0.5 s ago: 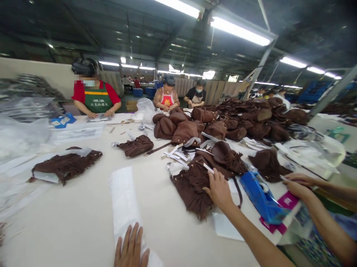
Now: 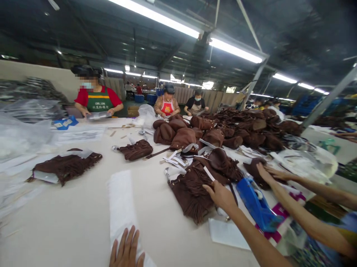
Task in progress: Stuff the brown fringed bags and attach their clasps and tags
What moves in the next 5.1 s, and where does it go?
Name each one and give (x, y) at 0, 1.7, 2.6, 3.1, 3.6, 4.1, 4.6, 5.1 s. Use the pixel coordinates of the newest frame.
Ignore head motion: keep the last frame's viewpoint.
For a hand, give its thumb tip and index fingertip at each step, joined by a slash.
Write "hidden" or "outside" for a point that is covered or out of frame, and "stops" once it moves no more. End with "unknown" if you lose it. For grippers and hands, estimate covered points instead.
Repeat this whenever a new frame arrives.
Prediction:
brown fringed bag: (191, 193) hidden (113, 246) (116, 228) (119, 231) (120, 231) (119, 233) (115, 237)

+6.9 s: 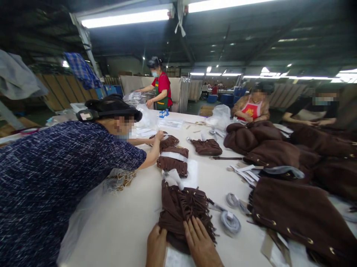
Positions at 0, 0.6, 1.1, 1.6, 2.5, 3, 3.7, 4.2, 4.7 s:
left hand: (169, 228)/(169, 224) (164, 226)/(166, 215) (162, 220)/(169, 217) (169, 225)/(168, 218) (167, 222)/(165, 220) (161, 218)/(162, 223) (156, 224)/(156, 225) (163, 214)/(161, 218) (161, 214)/(156, 221)
right hand: (188, 237)/(183, 223) (194, 242)/(182, 228) (192, 249)/(183, 231) (198, 235)/(194, 231) (161, 184)/(164, 182) (165, 181)/(168, 179) stops

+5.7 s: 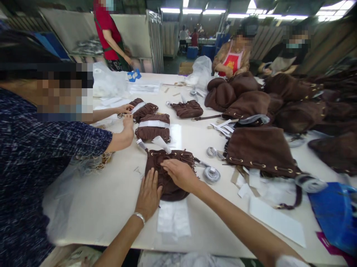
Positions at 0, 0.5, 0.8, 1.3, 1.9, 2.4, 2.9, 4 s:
left hand: (160, 188)/(158, 173) (176, 192)/(179, 177) (172, 182)/(178, 175) (171, 184)/(178, 176) (163, 190)/(178, 184) (162, 195)/(177, 188) (160, 205)/(176, 191) (175, 185)/(178, 171)
right hand: (167, 170)/(163, 165) (188, 188)/(191, 182) (193, 190)/(193, 184) (193, 191)/(193, 189) (194, 190)/(191, 185) (195, 188)/(191, 186) (188, 187)/(182, 178) (176, 163)/(180, 151)

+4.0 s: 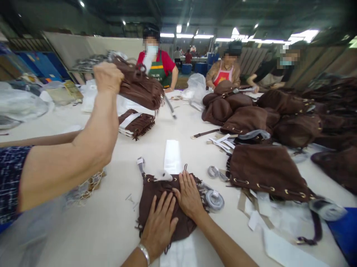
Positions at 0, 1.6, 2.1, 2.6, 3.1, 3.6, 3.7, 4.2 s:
brown fringed bag: (170, 205) (169, 191) (176, 178) (174, 185) (178, 193) (176, 194) (176, 193) (175, 190)
left hand: (175, 218)/(178, 200) (196, 182)/(196, 175) (251, 145)/(254, 144) (176, 163)/(175, 161) (180, 174)/(180, 176) stops
right hand: (176, 189)/(180, 174) (179, 169)/(181, 172) unknown

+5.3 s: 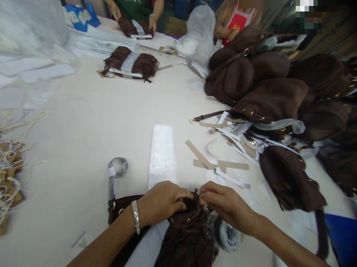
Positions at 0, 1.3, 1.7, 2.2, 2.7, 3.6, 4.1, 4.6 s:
brown fringed bag: (167, 236) (178, 249) (178, 249) (178, 251) (173, 248) (168, 263) outside outside
left hand: (185, 207)/(196, 204) (194, 216)/(194, 218) (195, 211)/(195, 212) (164, 208)/(170, 201) (152, 227)/(149, 227) (145, 224)/(134, 221) outside/(157, 257) outside
right hand: (208, 202)/(203, 208) (212, 213)/(202, 216) (217, 219)/(207, 222) (217, 233)/(202, 218) (208, 227)/(200, 225) (198, 213)/(201, 213) outside/(182, 250) outside

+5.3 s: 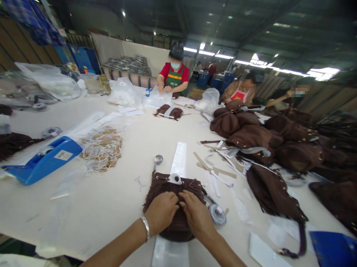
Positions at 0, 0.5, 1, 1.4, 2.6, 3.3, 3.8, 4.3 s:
brown fringed bag: (176, 205) (176, 193) (177, 205) (177, 205) hidden (174, 193) (174, 196) (151, 173)
right hand: (187, 201)/(181, 192) (191, 195)/(186, 190) (211, 201)/(203, 187) (187, 201)/(181, 194) unknown

